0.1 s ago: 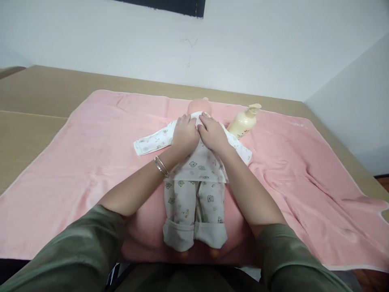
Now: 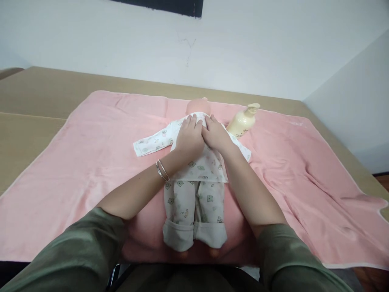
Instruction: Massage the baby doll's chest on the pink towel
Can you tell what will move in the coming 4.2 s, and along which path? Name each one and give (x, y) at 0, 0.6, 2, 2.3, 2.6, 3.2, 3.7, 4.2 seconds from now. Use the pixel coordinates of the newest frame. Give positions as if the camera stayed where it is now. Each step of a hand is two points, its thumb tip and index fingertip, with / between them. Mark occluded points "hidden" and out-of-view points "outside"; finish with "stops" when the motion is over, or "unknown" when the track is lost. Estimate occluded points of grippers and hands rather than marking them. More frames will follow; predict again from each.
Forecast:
left hand: (198, 129)/(201, 120) (198, 133)/(197, 123) (192, 124)/(191, 127) (193, 126)/(191, 125) (196, 130)/(191, 124) (199, 130)/(196, 121) (196, 127)/(193, 124) (191, 123)/(193, 126)
right hand: (201, 124)/(203, 116) (203, 123)/(203, 118) (199, 126)/(203, 119) (200, 124)/(203, 119) (202, 122)/(205, 122) (204, 122)/(205, 123) (201, 123)/(203, 121) (197, 136)/(202, 124)

